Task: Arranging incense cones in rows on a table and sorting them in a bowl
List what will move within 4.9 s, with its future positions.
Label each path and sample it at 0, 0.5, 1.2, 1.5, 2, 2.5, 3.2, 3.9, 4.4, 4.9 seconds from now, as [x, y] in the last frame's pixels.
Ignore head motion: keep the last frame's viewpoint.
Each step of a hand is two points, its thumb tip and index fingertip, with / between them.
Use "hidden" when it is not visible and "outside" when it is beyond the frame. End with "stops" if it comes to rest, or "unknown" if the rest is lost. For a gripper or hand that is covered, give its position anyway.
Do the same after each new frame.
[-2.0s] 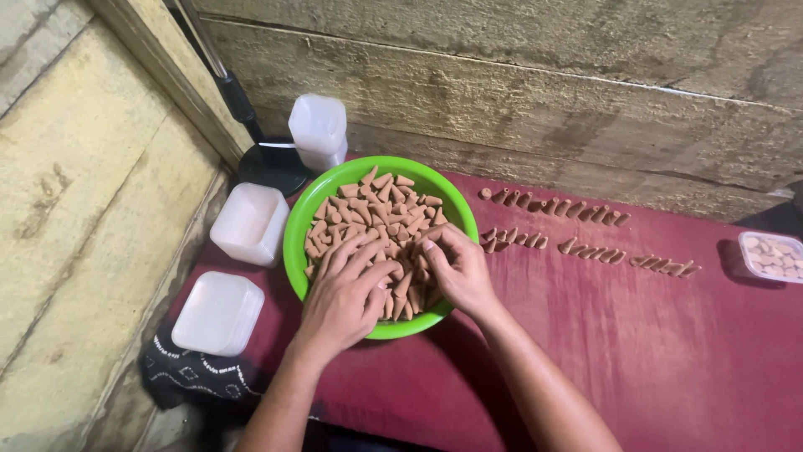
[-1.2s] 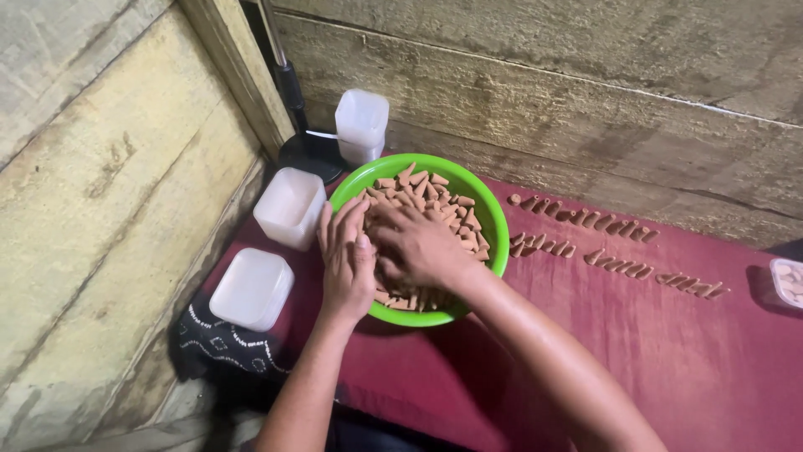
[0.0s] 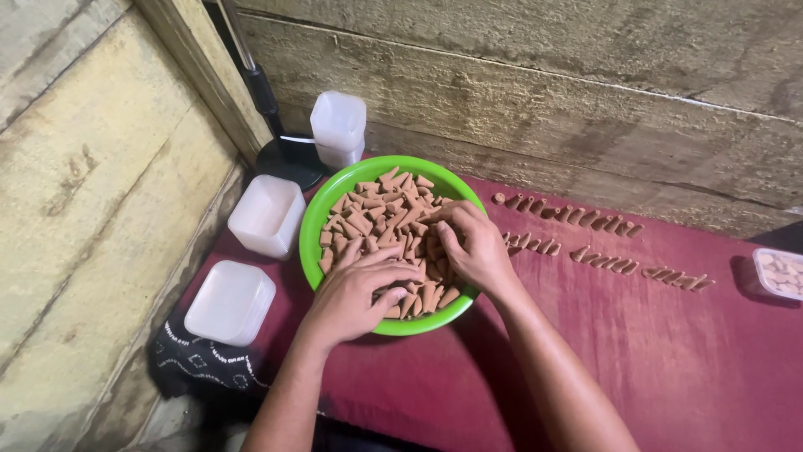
brown incense cone: hidden hidden hidden hidden hidden hidden hidden [331, 220] [336, 224] [470, 289]
brown incense cone: hidden hidden hidden hidden hidden hidden hidden hidden [438, 234] [540, 302]
left hand: [403, 293]/[419, 277] [421, 235]/[407, 197] [414, 303]/[428, 272] [360, 256]/[376, 236] [352, 229]/[373, 204] [355, 224]/[357, 213] [339, 221]/[345, 210] [333, 215]/[337, 209] [343, 228]/[330, 205] [475, 295]/[475, 279]
right hand: [439, 224]/[431, 219] [446, 215]/[435, 211] [450, 214]/[439, 213] [447, 216]/[440, 217] [441, 217]/[436, 218] [442, 218]/[437, 217] [454, 208]/[440, 211] [403, 258]/[401, 242] [450, 235]/[458, 190] [545, 305]/[545, 285]

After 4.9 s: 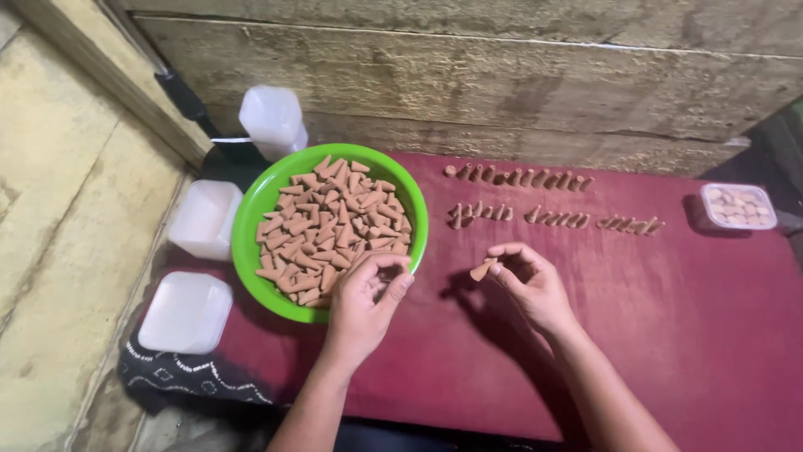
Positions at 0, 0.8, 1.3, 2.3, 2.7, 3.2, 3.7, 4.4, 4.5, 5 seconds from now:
brown incense cone: [401, 267] [482, 223] hidden hidden [476, 217] stops
brown incense cone: [482, 270] [509, 242] hidden hidden [487, 217] stops
left hand: [407, 273]/[407, 257] [482, 235]/[482, 230] [478, 219]/[476, 215] [472, 227]/[473, 216] [474, 246]/[463, 243] [339, 291]/[353, 282] [329, 292]/[334, 268] [372, 280]/[373, 238] [353, 259]/[361, 223] [389, 281]/[397, 234]
right hand: [490, 272]/[489, 253] [518, 248]/[519, 237] [497, 224]/[500, 217] [490, 221]/[492, 218] [508, 224]/[519, 228] [411, 266]/[403, 258] [381, 212]/[383, 207] [393, 212]/[380, 174] [399, 208]/[380, 169] [414, 208]/[390, 163]

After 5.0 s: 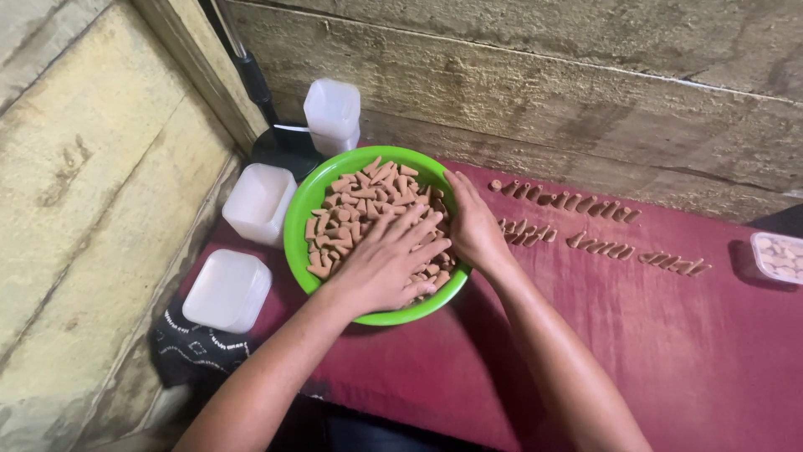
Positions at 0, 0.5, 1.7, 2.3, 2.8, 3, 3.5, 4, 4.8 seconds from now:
left hand: [435, 290]/[449, 244] [398, 218]/[400, 209] [309, 243]/[321, 211] [308, 243]/[323, 212] [306, 244]/[323, 213] [308, 244]/[324, 214] [306, 243]/[322, 214] [300, 241]/[319, 203] [303, 243]/[318, 205]
right hand: [464, 220]/[446, 172] [466, 217]/[444, 186] [355, 223]/[354, 197] [386, 266]/[389, 249] [368, 283]/[375, 208] [354, 274]/[349, 223] [377, 209]/[381, 175] [355, 314]/[335, 262] [335, 226]/[336, 189]

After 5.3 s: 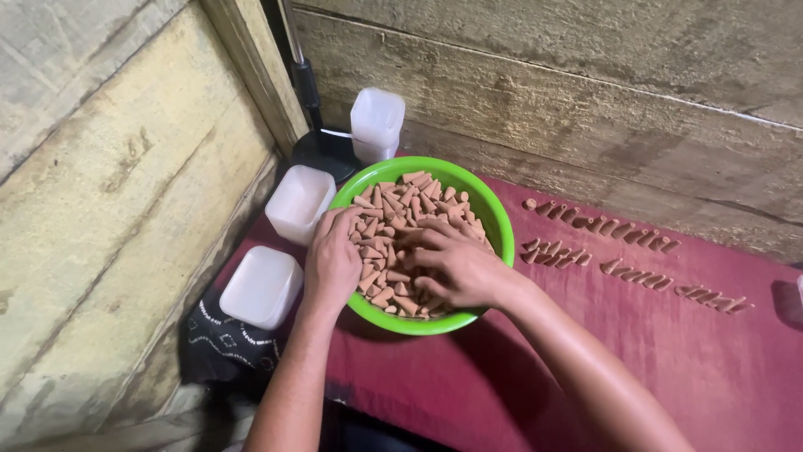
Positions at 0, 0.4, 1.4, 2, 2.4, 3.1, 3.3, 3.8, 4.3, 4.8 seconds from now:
brown incense cone: hidden hidden hidden hidden [377, 226] [354, 234] [358, 234] [514, 316] [590, 260] hidden
brown incense cone: hidden hidden hidden hidden hidden hidden [453, 240] [587, 337] [609, 280] [601, 274]
left hand: [342, 243]/[360, 208] [373, 235]/[370, 199] [420, 222]/[421, 171] [470, 259]/[474, 246] [367, 235]/[380, 219] [357, 240]/[356, 225] [351, 238]/[355, 221] [513, 322]/[518, 308] [586, 266]/[589, 261] [572, 266]/[575, 261]
right hand: [413, 282]/[407, 268] [476, 227]/[467, 203] [506, 237]/[484, 197] [504, 232]/[500, 193] [490, 232]/[477, 213] [433, 239]/[434, 229] [445, 252]/[445, 248] [589, 340]/[587, 334] [602, 288]/[608, 279] [586, 271]/[590, 263]

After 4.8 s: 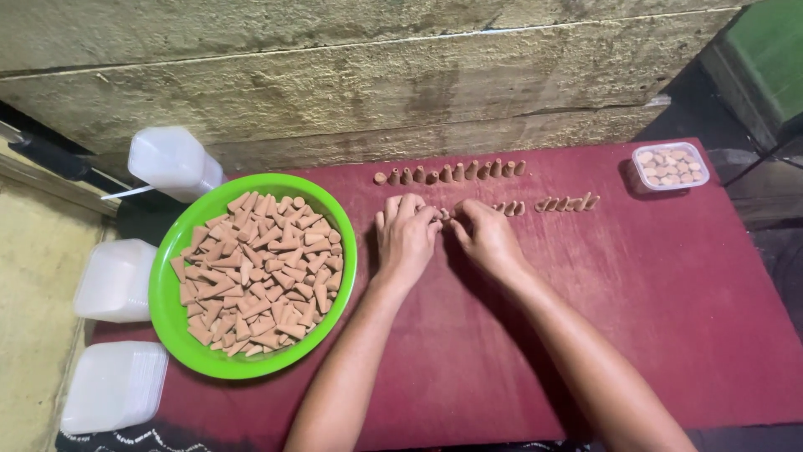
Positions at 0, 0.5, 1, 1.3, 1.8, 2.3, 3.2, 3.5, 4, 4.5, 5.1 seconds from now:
brown incense cone: [461, 228] [453, 225] [445, 223] stops
left hand: [437, 228]/[436, 222] [435, 230]/[435, 221] [431, 233]/[432, 221] [409, 299]/[417, 287] [261, 395]/[274, 381] [260, 259]/[234, 220] [300, 298]/[312, 265] [263, 269]/[272, 254] [298, 259]/[287, 227] [219, 306]/[231, 304] [179, 336]/[175, 295]
right hand: [453, 227]/[453, 218] [451, 227]/[450, 218] [457, 233]/[460, 220] [466, 253]/[470, 262] [350, 332]/[324, 317] [345, 339]/[320, 320] [346, 340]/[318, 322] [348, 340]/[319, 320] [349, 343]/[319, 318] [353, 348]/[319, 325] [220, 355]/[207, 322]

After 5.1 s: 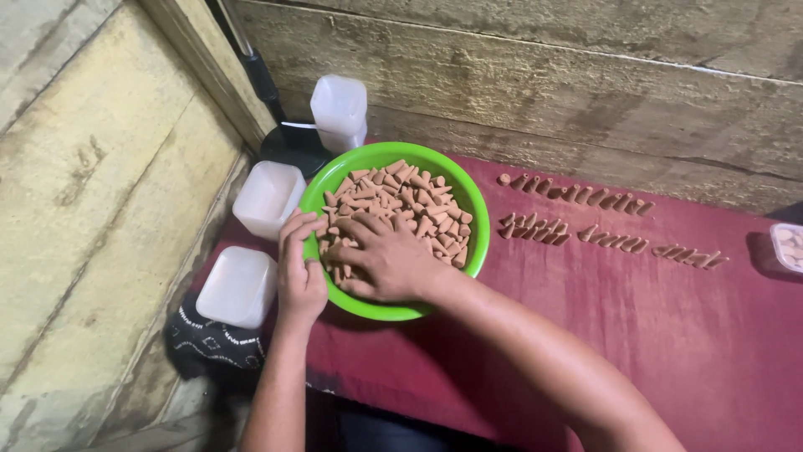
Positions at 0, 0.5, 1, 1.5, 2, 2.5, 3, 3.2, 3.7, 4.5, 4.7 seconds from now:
brown incense cone: hidden hidden hidden hidden hidden [349, 248] [333, 245] [335, 245] [396, 302] [547, 299] [563, 280]
brown incense cone: hidden hidden hidden hidden hidden hidden hidden [347, 203] [496, 283] [614, 318] [615, 302]
left hand: [307, 260]/[322, 222] [310, 260]/[334, 232] [309, 259]/[335, 233] [307, 259]/[329, 231] [306, 260]/[331, 235] [353, 256]/[346, 247] [336, 252]/[332, 248] [335, 250]/[335, 246] [406, 304]/[399, 294] [548, 307]/[552, 299] [562, 289]/[567, 282]
right hand: [341, 288]/[334, 255] [394, 207]/[392, 183] [357, 290]/[351, 250] [401, 203]/[395, 192] [371, 191]/[375, 185] [350, 250]/[351, 238] [345, 214]/[349, 201] [350, 212]/[354, 203] [498, 288]/[487, 271] [613, 326]/[612, 314] [615, 310]/[616, 302]

